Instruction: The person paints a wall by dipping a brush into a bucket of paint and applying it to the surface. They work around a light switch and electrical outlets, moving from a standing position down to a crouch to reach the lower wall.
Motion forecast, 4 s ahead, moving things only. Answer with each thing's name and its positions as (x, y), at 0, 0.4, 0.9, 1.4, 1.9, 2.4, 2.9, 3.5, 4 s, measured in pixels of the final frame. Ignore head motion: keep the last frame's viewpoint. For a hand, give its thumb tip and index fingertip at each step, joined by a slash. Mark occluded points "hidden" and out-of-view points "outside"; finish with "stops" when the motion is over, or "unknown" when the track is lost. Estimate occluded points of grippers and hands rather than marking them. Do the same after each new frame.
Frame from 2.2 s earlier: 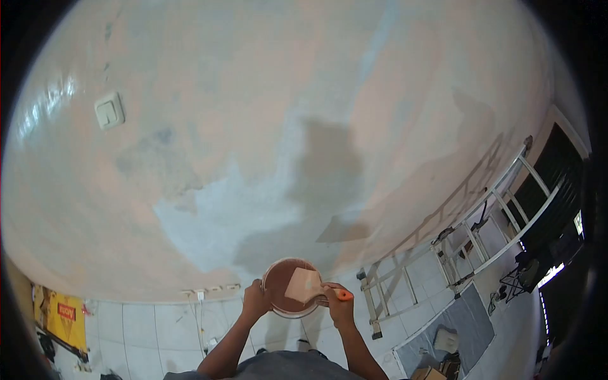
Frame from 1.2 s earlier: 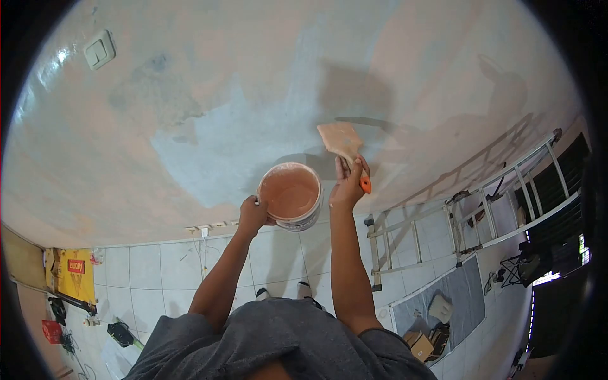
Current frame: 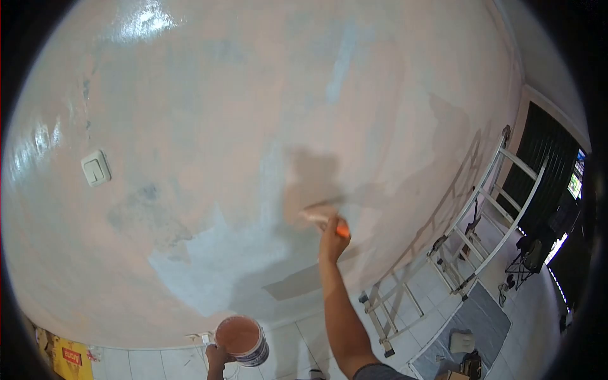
white paint bucket: (241, 340) (240, 334) (246, 337) (242, 332) (246, 333) (244, 332) (244, 339) (249, 342) (250, 349)
wide paintbrush with orange-tipped handle: (324, 220) (368, 30) (352, 179) (397, 13) (379, 105) (405, 3) (403, 107) (410, 58) (369, 229)
left hand: (221, 346)/(220, 350) (220, 344)/(219, 346) (224, 342)/(223, 347) (222, 342)/(222, 345) (223, 340)/(223, 346) (224, 344)/(224, 348) (225, 348)/(223, 351) (231, 355)/(232, 358) (231, 358)/(229, 360)
right hand: (335, 213)/(330, 214) (381, 34)/(374, 32) (363, 178)/(360, 174) (408, 14)/(403, 16) (396, 104)/(388, 101) (410, 4)/(408, 10) (417, 102)/(412, 101) (422, 64)/(417, 63) (382, 231)/(377, 230)

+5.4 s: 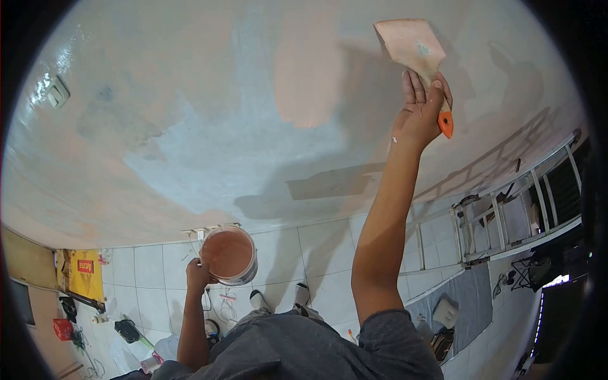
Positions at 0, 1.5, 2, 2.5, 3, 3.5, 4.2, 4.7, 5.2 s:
white paint bucket: (229, 256) (204, 258) (200, 253) (193, 257) (192, 254) (188, 259) (194, 255) (184, 263) (185, 262)
wide paintbrush with orange-tipped handle: (421, 65) (318, 170) outside (301, 178) outside (321, 162) (257, 28) (249, 139) (256, 50)
left hand: (206, 265)/(206, 263) (183, 262)/(183, 262) (180, 258)/(182, 259) (174, 260)/(174, 261) (174, 258)/(174, 259) (170, 262)/(172, 265) (175, 260)/(176, 260) (166, 266)/(167, 267) (168, 269)/(168, 268)
right hand: (434, 90)/(431, 82) (328, 172)/(328, 169) (338, 11)/(350, 6) (309, 180)/(310, 177) outside (333, 166)/(334, 160) (272, 50)/(283, 43) (258, 131)/(258, 127) (265, 70)/(280, 61)

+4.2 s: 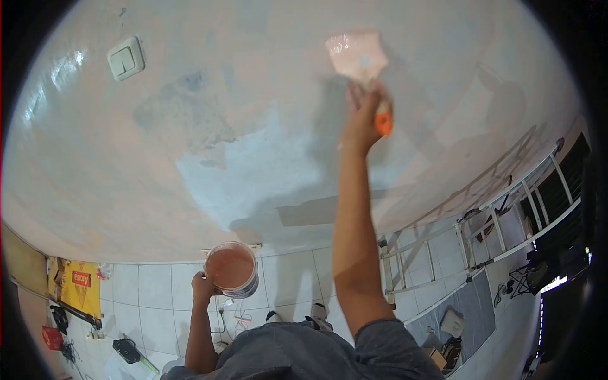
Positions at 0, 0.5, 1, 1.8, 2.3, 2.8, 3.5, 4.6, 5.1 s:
white paint bucket: (232, 270) (220, 278) (219, 278) (220, 276) (217, 278) (219, 271) (220, 277) (211, 279) (214, 275)
wide paintbrush with orange-tipped handle: (364, 70) (328, 155) (360, 87) outside (378, 80) outside (371, 110) (316, 93) outside
left hand: (211, 274)/(210, 276) (200, 282)/(199, 283) (200, 285)/(198, 284) (200, 283)/(197, 285) (198, 283)/(197, 288) (198, 275)/(197, 279) (199, 282)/(198, 285) (192, 286)/(192, 288) (195, 282)/(196, 286)
right hand: (378, 91)/(377, 86) (340, 150)/(336, 147) (373, 104)/(373, 98) outside (395, 91)/(392, 86) (439, 8)/(428, 9) (390, 110)/(385, 106) (333, 98)/(331, 92) outside

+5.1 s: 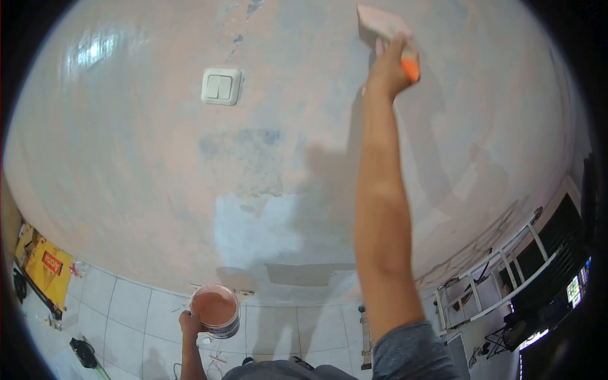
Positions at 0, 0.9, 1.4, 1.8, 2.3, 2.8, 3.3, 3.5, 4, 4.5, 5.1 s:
white paint bucket: (216, 311) (211, 311) (204, 321) (210, 319) (218, 328) (257, 327) (311, 327) (316, 332) stops
wide paintbrush with orange-tipped handle: (391, 34) (355, 26) (292, 239) (326, 188) (311, 305) (373, 338) (357, 332) (332, 331) (312, 332) (322, 328) (338, 333)
left hand: (196, 313)/(195, 317) (191, 315)/(189, 316) (184, 323)/(182, 325) (189, 324)/(186, 324) (196, 330)/(190, 329) (242, 332)/(232, 327) (293, 327)/(288, 319) (297, 333)/(294, 324) (299, 338)/(297, 327) (300, 333)/(297, 324) (305, 332)/(302, 325)
right hand: (402, 42)/(398, 39) (360, 31)/(363, 32) (297, 245)/(297, 240) (326, 208)/(328, 200) (319, 309)/(318, 307) (379, 344)/(379, 342) (363, 339)/(363, 335) (332, 336)/(332, 331) (312, 337)/(309, 334) (321, 332)/(321, 328) (343, 338)/(343, 336)

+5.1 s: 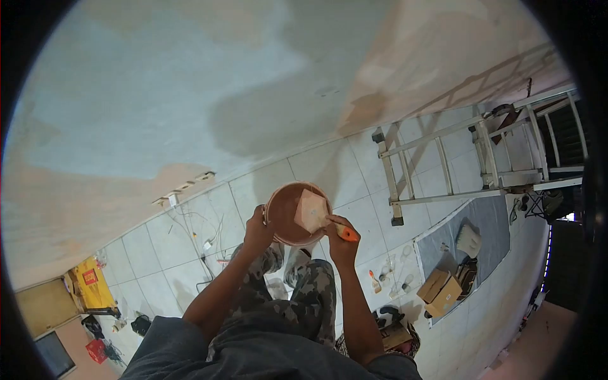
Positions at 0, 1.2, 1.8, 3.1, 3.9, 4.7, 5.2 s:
white paint bucket: (296, 215) (294, 173) (286, 179) (286, 183) stops
wide paintbrush with orange-tipped handle: (320, 216) (311, 164) (339, 105) (332, 142) (331, 145) (339, 144) (350, 124)
left hand: (272, 219)/(267, 207) (275, 174)/(271, 171) (269, 183)/(266, 178) (271, 187)/(268, 182) stops
right hand: (330, 224)/(329, 219) (327, 173)/(326, 167) (350, 123)/(350, 114) (338, 145)/(339, 142) (337, 147)/(337, 145) (346, 151)/(345, 147) (356, 132)/(355, 127)

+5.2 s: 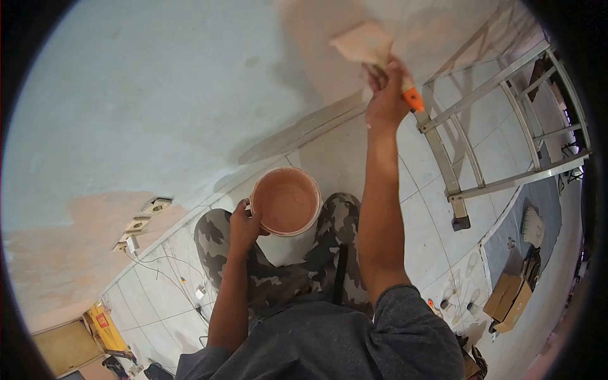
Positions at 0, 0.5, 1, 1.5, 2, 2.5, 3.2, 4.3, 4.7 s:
white paint bucket: (285, 201) (285, 201) (284, 199) (284, 200) (285, 202) (285, 201) (283, 200) (258, 205) (258, 202)
wide paintbrush with orange-tipped handle: (376, 57) (371, 129) (378, 124) (349, 116) (356, 104) (342, 92) (347, 114) (348, 95) outside
left hand: (259, 212)/(255, 202) (258, 213)/(254, 202) (258, 212)/(255, 201) (258, 212)/(254, 201) (259, 213)/(254, 201) (257, 211)/(251, 198) (256, 212)/(250, 199) (225, 216)/(224, 202) (214, 202)/(217, 183)
right hand: (393, 69)/(386, 64) (380, 137)/(378, 132) (384, 129)/(383, 124) (359, 122)/(357, 116) (368, 112)/(364, 107) (354, 88)/(354, 84) (361, 117)/(359, 112) (361, 89)/(358, 87) (420, 10)/(409, 2)

